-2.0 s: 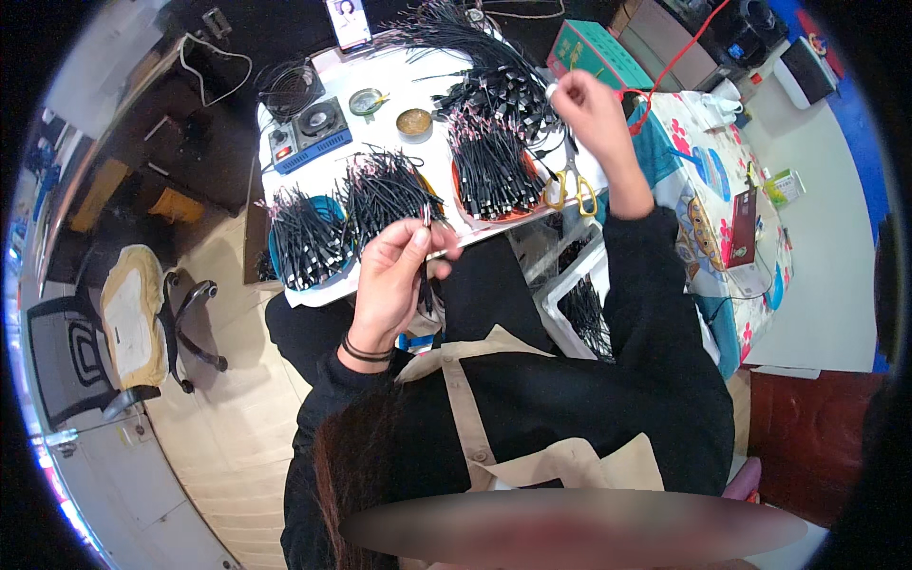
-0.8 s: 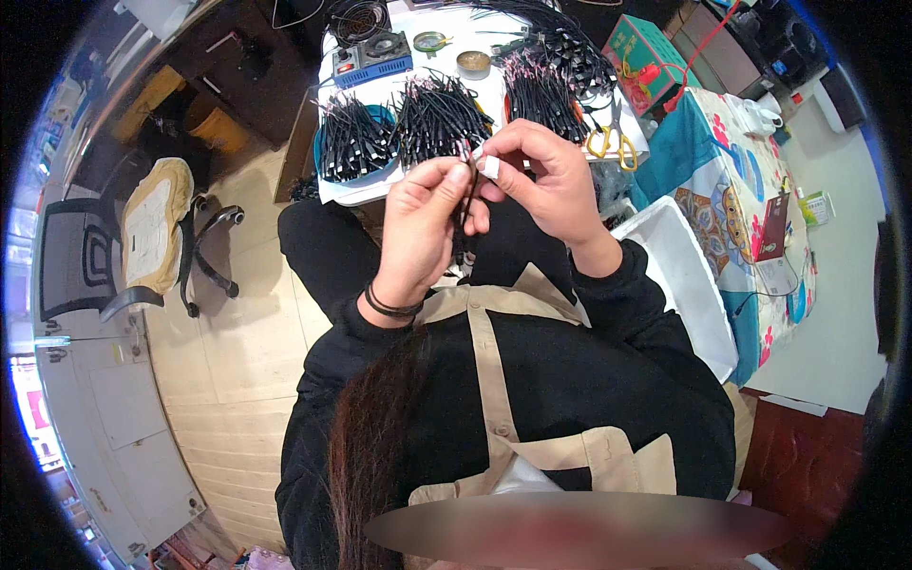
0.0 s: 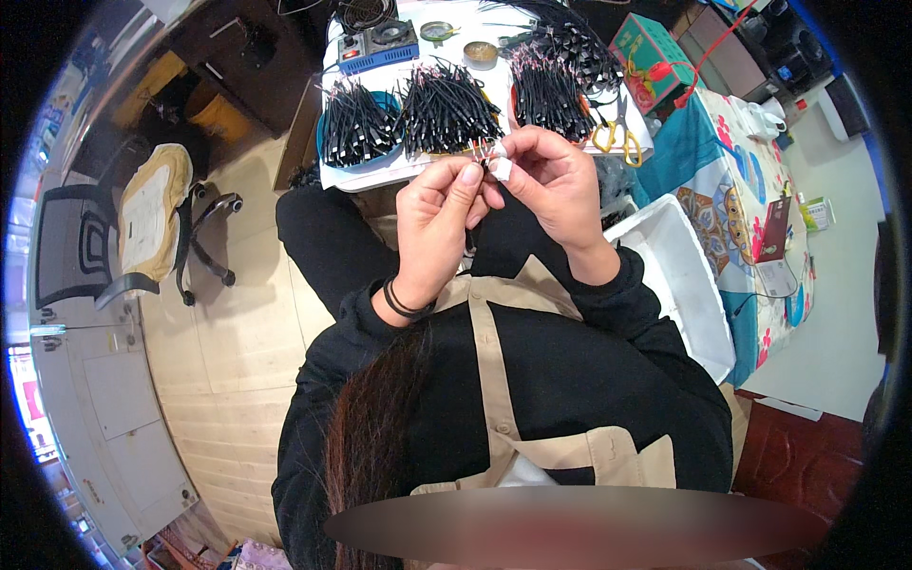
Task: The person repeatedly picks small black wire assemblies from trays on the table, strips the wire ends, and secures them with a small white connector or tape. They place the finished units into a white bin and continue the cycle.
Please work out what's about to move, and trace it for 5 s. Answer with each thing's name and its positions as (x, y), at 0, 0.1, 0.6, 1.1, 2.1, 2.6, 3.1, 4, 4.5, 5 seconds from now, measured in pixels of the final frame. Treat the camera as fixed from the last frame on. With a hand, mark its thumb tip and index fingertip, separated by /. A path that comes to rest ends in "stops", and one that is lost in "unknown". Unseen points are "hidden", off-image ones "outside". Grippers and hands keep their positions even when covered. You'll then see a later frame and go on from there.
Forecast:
small bunch of black cables with stripped ends: (472, 208) (472, 209) (473, 217) (474, 215) (479, 221) (481, 231) (494, 235) (484, 242) (475, 239) (476, 242)
left hand: (473, 166)/(493, 170) (476, 167)/(494, 172) (474, 169)/(497, 168) (484, 179)/(499, 179) (484, 186)/(500, 192) (487, 195)/(504, 208) (503, 215)/(518, 219) (500, 223)/(514, 223) (493, 211)/(505, 219) (497, 223)/(506, 234)
right hand: (498, 169)/(493, 153) (502, 165)/(497, 151) (497, 171)/(493, 161) (506, 169)/(501, 156) (509, 183)/(503, 167) (516, 183)/(499, 165) (523, 189)/(509, 188) (514, 209)/(509, 201) (515, 177)/(509, 183) (507, 215)/(525, 211)

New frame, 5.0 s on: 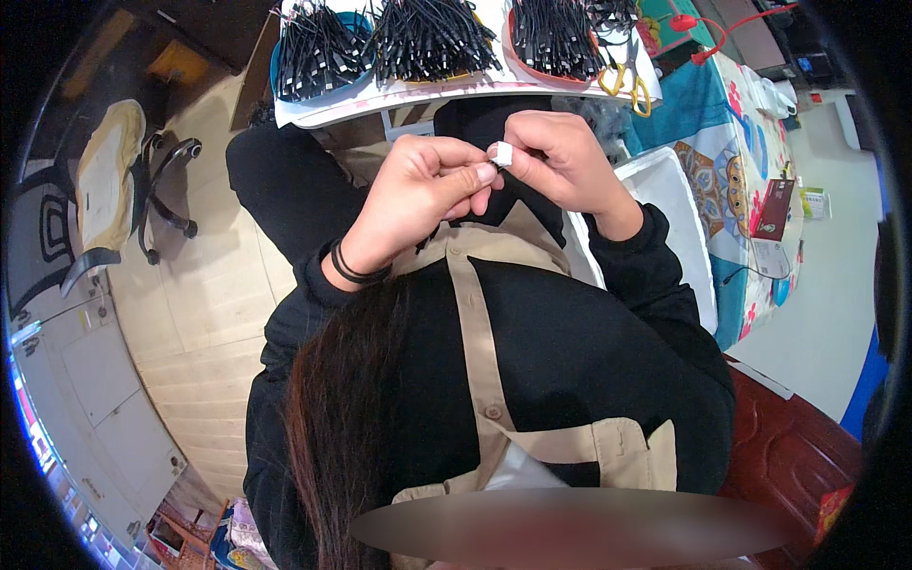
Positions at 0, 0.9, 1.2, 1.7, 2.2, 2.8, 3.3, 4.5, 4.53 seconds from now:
small bunch of black cables with stripped ends: (462, 190) (461, 192) (463, 199) (456, 196) (457, 206) (437, 219) (441, 226) (457, 224) (459, 224)
left hand: (489, 169)/(499, 183) (479, 183)/(481, 172) (479, 183)/(483, 190) (477, 196)/(475, 179) (474, 199)/(476, 188) (462, 200)/(477, 188) (458, 199)/(474, 186) (462, 191)/(483, 182) (465, 190)/(486, 181)
right hand: (501, 159)/(523, 155) (500, 164)/(496, 167) (519, 177)/(517, 156) (510, 181)/(505, 172) (503, 193)/(504, 174) (532, 160)/(531, 152) (497, 197)/(498, 177) (508, 193)/(508, 176) (509, 191)/(510, 174)

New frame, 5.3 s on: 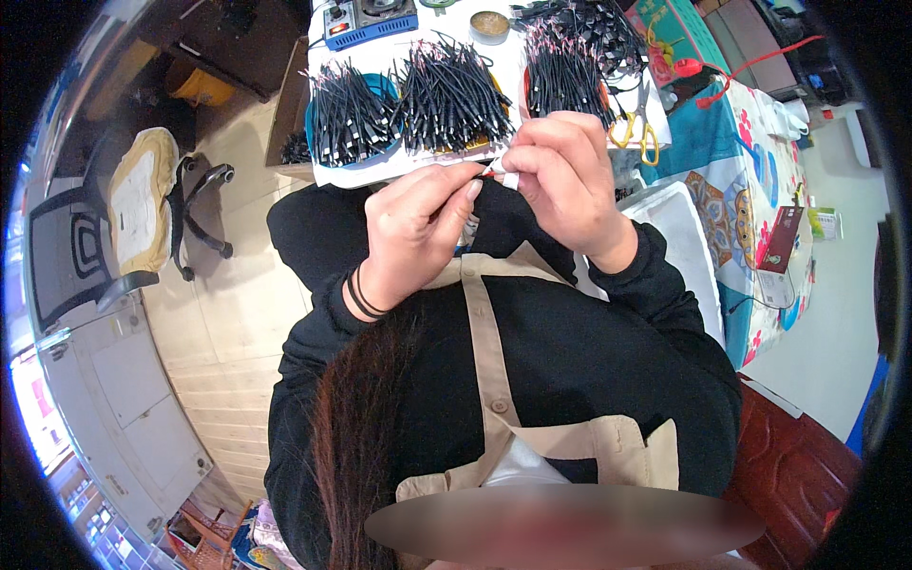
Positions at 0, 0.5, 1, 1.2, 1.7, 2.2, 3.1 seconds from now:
small bunch of black cables with stripped ends: (466, 199) (435, 83) (457, 45) (457, 45) (438, 31) (338, 16) (352, 18)
left hand: (472, 188)/(476, 168) (468, 47)/(463, 38) (484, 24)/(482, 21) (484, 25)/(482, 22) (465, 19)/(461, 14) (356, 12)/(351, 8) (361, 6)/(362, 5)
right hand: (518, 171)/(514, 157) (546, 130)/(547, 113) (531, 159)/(535, 144) (531, 159)/(535, 144) (533, 165)/(535, 149) (506, 180)/(503, 166) (513, 177)/(513, 163)

